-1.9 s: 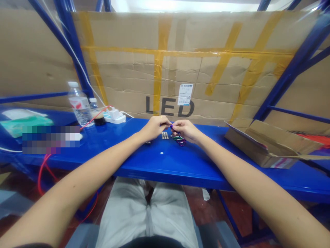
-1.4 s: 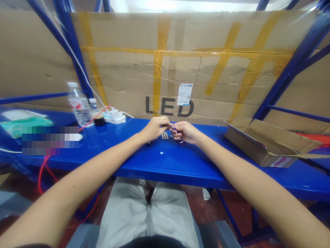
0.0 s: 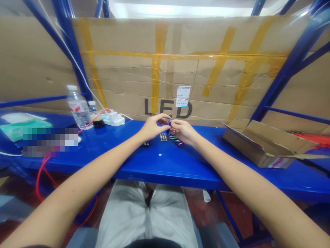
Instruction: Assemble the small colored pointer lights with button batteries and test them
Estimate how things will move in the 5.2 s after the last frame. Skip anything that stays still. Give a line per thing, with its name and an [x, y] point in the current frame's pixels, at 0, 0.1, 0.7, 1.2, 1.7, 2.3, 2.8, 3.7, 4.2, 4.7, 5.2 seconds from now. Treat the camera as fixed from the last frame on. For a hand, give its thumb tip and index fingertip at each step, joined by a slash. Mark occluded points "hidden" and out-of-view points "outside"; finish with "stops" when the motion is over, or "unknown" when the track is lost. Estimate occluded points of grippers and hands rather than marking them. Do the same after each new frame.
blue-purple pointer light: [169, 124] [169, 124] [168, 123] [168, 124] [169, 126] [169, 129] [170, 130] stops
left hand: [169, 127]/[171, 119] [170, 128]/[171, 119] [167, 127]/[172, 123] [168, 125]/[168, 126] [168, 125]/[165, 131] [171, 130]/[170, 132] [171, 131]/[169, 133] [172, 131]/[170, 132] [172, 131]/[171, 134] [170, 132]/[170, 134] [172, 130]/[173, 131]
right hand: [169, 124]/[171, 126] [169, 124]/[171, 125] [168, 124]/[170, 123] [171, 125]/[171, 127] [173, 127]/[172, 132] [171, 131]/[177, 134] [171, 132]/[177, 135] [174, 131]/[177, 134] stops

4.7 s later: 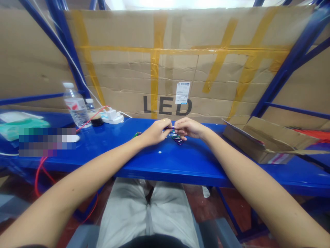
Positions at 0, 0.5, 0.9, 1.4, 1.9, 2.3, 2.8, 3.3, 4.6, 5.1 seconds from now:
left hand: [170, 129]/[170, 131] [172, 128]/[173, 128] [171, 126]/[171, 126] [172, 127]/[172, 126] [171, 126]/[173, 124] [170, 127]/[171, 128] [172, 128]/[172, 128] [171, 127]/[173, 130] [171, 124]/[172, 125] [170, 125]/[168, 131]

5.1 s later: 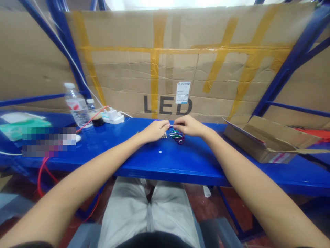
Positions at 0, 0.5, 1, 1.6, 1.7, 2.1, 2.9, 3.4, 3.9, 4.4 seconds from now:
blue-purple pointer light: [171, 126] [171, 127] [172, 127] [170, 125] [170, 125] [166, 122] [164, 125] [166, 124] stops
left hand: [170, 124]/[169, 130] [172, 128]/[170, 131] [171, 128]/[170, 131] [172, 126]/[171, 128] [172, 126]/[171, 127] [167, 121]/[166, 126] [165, 121]/[165, 120] [170, 124]/[164, 128] stops
right hand: [175, 127]/[178, 131] [175, 129]/[180, 132] [174, 129]/[180, 131] [172, 127]/[177, 130] [173, 126]/[176, 130] [184, 134]/[181, 133] [182, 141]/[183, 140] [169, 127]/[172, 124] [171, 121]/[172, 122] [170, 124]/[175, 121]

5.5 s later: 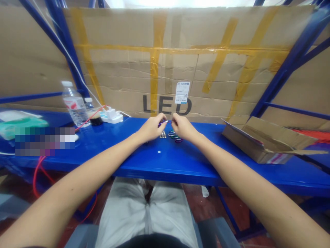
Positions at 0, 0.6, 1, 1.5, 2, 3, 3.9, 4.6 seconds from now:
left hand: [166, 123]/[167, 123] [166, 125]/[169, 123] [165, 122]/[167, 121] [164, 121]/[167, 120] [167, 125]/[166, 123] [168, 126]/[168, 123] [152, 104]/[166, 116] [153, 103]/[166, 116]
right hand: [174, 122]/[173, 124] [173, 123]/[170, 123] [173, 120]/[175, 122] [174, 118]/[175, 121] [170, 125]/[170, 125] [168, 129]/[168, 132] [166, 131]/[169, 135] [166, 131]/[170, 136]

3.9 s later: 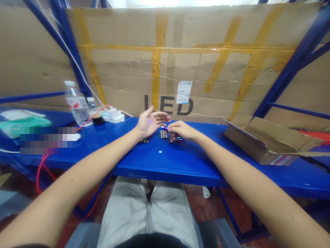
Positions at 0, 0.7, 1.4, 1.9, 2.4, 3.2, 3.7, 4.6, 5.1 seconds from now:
left hand: [154, 104]/[167, 116] [154, 103]/[168, 116] [154, 104]/[167, 116] [154, 104]/[166, 116] [153, 104]/[166, 115] [153, 104]/[166, 116] [153, 103]/[166, 116] [154, 104]/[166, 116] [164, 113]/[168, 120]
right hand: [167, 131]/[170, 135] [167, 131]/[172, 136] [168, 130]/[171, 134] [170, 130]/[171, 134] [170, 130]/[171, 134] [170, 130]/[169, 134] [172, 128]/[171, 132] stops

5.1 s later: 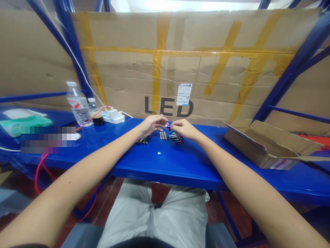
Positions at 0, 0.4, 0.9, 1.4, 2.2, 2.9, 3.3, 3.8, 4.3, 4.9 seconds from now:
blue-purple pointer light: [169, 127] [169, 128] [163, 124] [158, 126] [160, 126] [161, 126] [161, 126] [161, 126] [161, 126] hidden
blue-purple pointer barrel: hidden hidden hidden [149, 140] [149, 140] [149, 140] [149, 139] [154, 141] [153, 141] [170, 144]
left hand: [164, 115]/[168, 122] [167, 129]/[167, 127] [161, 123]/[160, 123] [155, 125]/[155, 124] [156, 128]/[156, 125] [153, 130]/[156, 132] [147, 138]/[154, 133] [150, 135]/[153, 133] [155, 123]/[159, 121] [158, 142]/[161, 140]
right hand: [171, 128]/[170, 132] [171, 135]/[168, 130] [171, 131]/[171, 125] [166, 129]/[165, 128] [170, 129]/[168, 126] [176, 130]/[174, 131] [174, 130]/[172, 131] [173, 130]/[171, 131] [154, 141]/[152, 141] [178, 149]/[170, 144]

